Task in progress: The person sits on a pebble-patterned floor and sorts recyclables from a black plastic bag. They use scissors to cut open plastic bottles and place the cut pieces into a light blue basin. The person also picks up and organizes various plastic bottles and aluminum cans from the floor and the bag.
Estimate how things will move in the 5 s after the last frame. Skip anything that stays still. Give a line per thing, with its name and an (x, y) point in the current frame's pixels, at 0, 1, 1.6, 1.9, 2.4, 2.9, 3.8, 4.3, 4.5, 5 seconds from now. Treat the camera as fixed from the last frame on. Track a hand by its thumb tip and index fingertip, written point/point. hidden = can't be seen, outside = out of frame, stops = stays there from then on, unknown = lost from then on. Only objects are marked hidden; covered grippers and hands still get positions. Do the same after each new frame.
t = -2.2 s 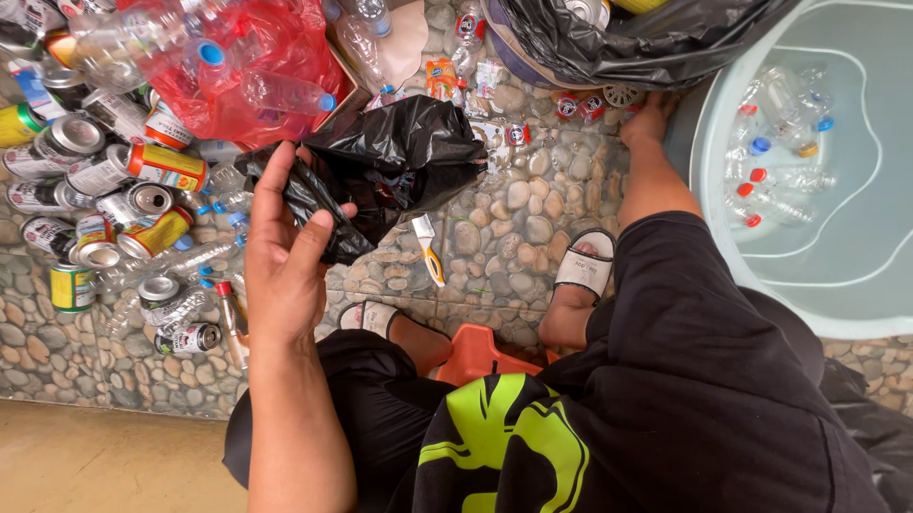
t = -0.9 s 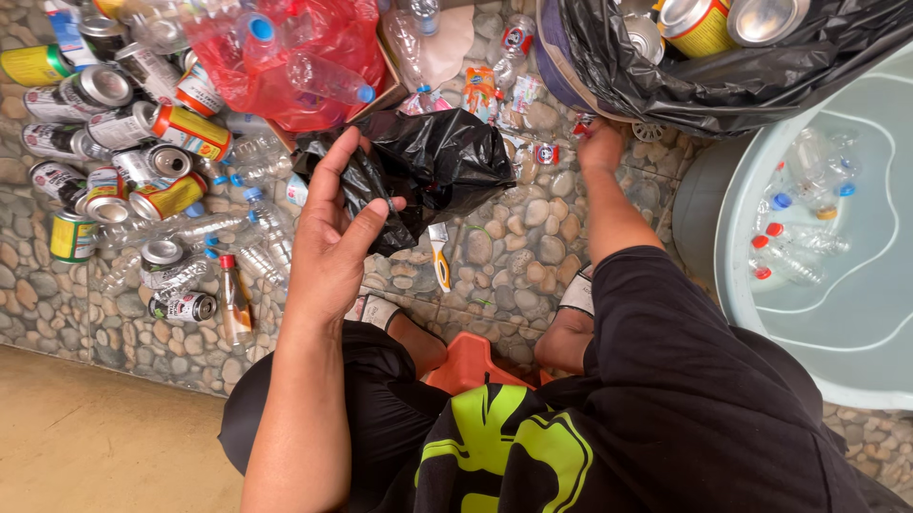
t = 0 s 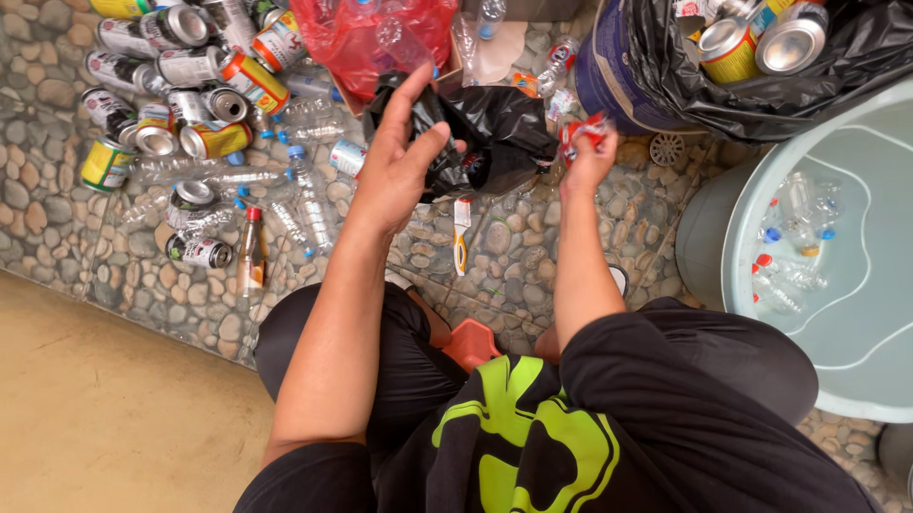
small black plastic bag: (478, 140) (566, 244) (559, 266) (540, 247) (533, 236) (548, 240) (547, 272) (526, 260) (521, 251) (523, 245)
clear bottle with red cap: (558, 63) (558, 63) (558, 63) (558, 63) (558, 63) (553, 98) (506, 208) (484, 193) stops
blue plastic label: hidden (513, 121) (513, 121) (513, 121) (514, 115) (540, 115) (537, 250) stops
small red and clear label: (508, 154) (508, 154) (508, 154) (508, 154) (508, 154) (508, 154) (508, 154) (509, 157) (524, 144) (534, 130)
crumpled white wrapper: (562, 101) (562, 101) (562, 101) (562, 101) (562, 101) (562, 101) (562, 101) (562, 101) (562, 101) (539, 125)
left hand: (442, 127)/(431, 68) (523, 227)/(515, 191) (516, 251)/(488, 217) (506, 228)/(481, 195) (511, 220)/(488, 189) (498, 216)/(474, 186) (506, 259)/(484, 204) (490, 228)/(461, 204) (494, 223)/(462, 195) (497, 217)/(464, 190)
right hand: (573, 136)/(589, 122) (601, 240)/(582, 229) (544, 182)/(539, 166) (527, 112)/(567, 62) (519, 125)/(520, 77) (548, 118)/(543, 94) (512, 201)/(495, 201) (500, 171)/(506, 137) (522, 150)/(516, 139) (543, 138)/(540, 124)

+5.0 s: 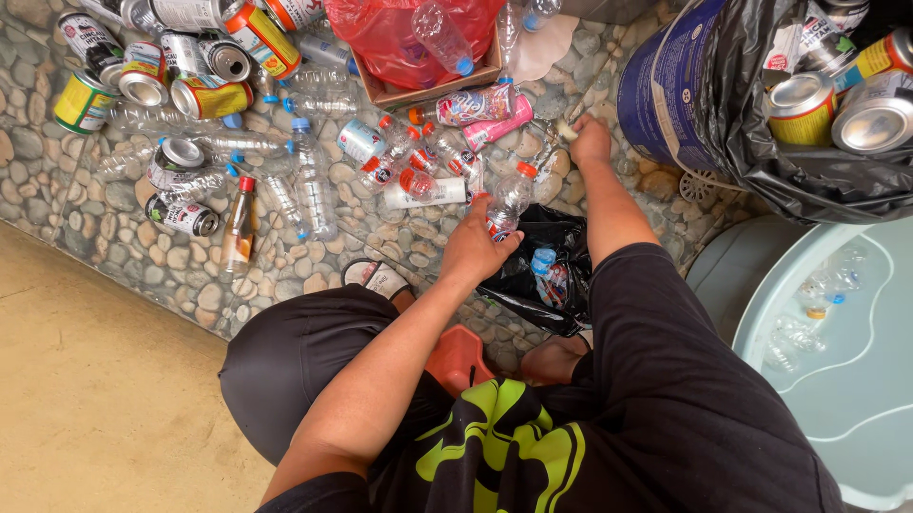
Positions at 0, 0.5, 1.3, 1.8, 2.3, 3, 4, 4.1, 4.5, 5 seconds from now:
small black plastic bag: (542, 271) (563, 284) (615, 243) (610, 235) (600, 216) (630, 239) (608, 221) (623, 220) (607, 226) (598, 214)
knife with yellow and white handle: (468, 265) (468, 265) (468, 265) (468, 265) (468, 265) (468, 265) (468, 265) (468, 265) (468, 265) (485, 231)
clear bottle with red cap: (509, 201) (490, 167) (505, 148) (502, 132) (475, 121) (513, 121) (485, 109) (485, 107) (468, 104) (462, 115)
small red and clear label: (568, 131) (551, 229) hidden hidden hidden hidden hidden hidden hidden hidden
crumpled white wrapper: (573, 125) (551, 243) hidden hidden hidden hidden hidden hidden hidden hidden
orange wrapper: (640, 342) (640, 342) (640, 342) (640, 342) (640, 342) (640, 342) (666, 178) (577, 183) hidden hidden
red and white label strip: hidden hidden hidden hidden (507, 247) (625, 228) hidden hidden hidden hidden
left hand: (519, 235)/(487, 197) (513, 211)/(480, 183) (516, 184)/(511, 160) (509, 184)/(509, 152) (494, 156)/(477, 132) (528, 163)/(524, 145) (508, 155)/(502, 139) (505, 155)/(499, 139) (489, 150)/(479, 133) (484, 154)/(473, 136)
right hand: (577, 141)/(576, 126) (561, 241)/(548, 232) (531, 264)/(536, 261) (452, 230)/(459, 216) (528, 237)/(531, 242) (667, 259)/(681, 253) (647, 213)/(649, 209) (603, 206)/(603, 196) (507, 244)/(506, 237) (464, 259)/(477, 236)

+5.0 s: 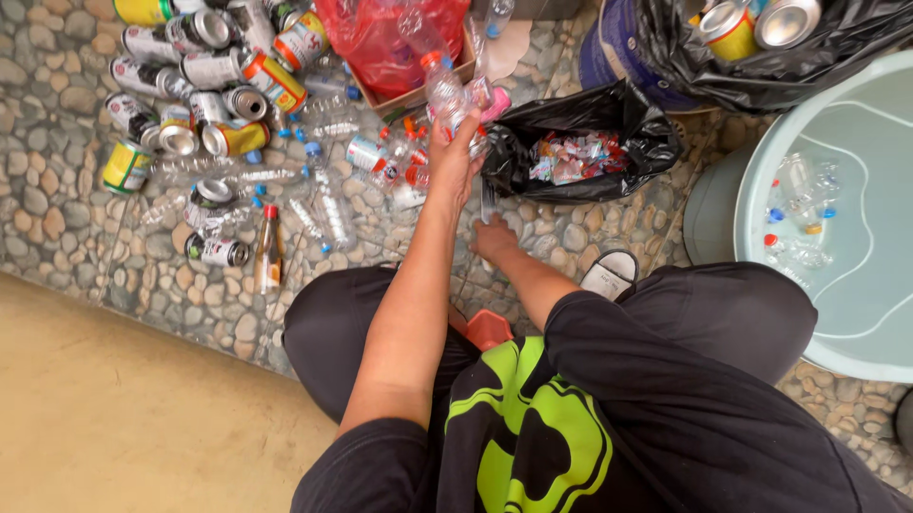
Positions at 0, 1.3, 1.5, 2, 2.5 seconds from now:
small black plastic bag: (582, 145) (554, 198) (540, 242) (536, 229) (542, 218)
knife with yellow and white handle: (488, 211) (552, 273) (551, 265) (603, 238) (680, 242)
clear bottle with red cap: (451, 103) (425, 89) (500, 103) (522, 164) (522, 209)
left hand: (476, 113)/(465, 105) (466, 104)/(435, 95) (516, 141)/(481, 108) (527, 207)/(518, 180) (526, 234)/(504, 227)
right hand: (474, 241)/(482, 220) (582, 272)/(574, 267) (602, 272)/(580, 279) (600, 243)/(593, 234) (665, 231)/(653, 222)

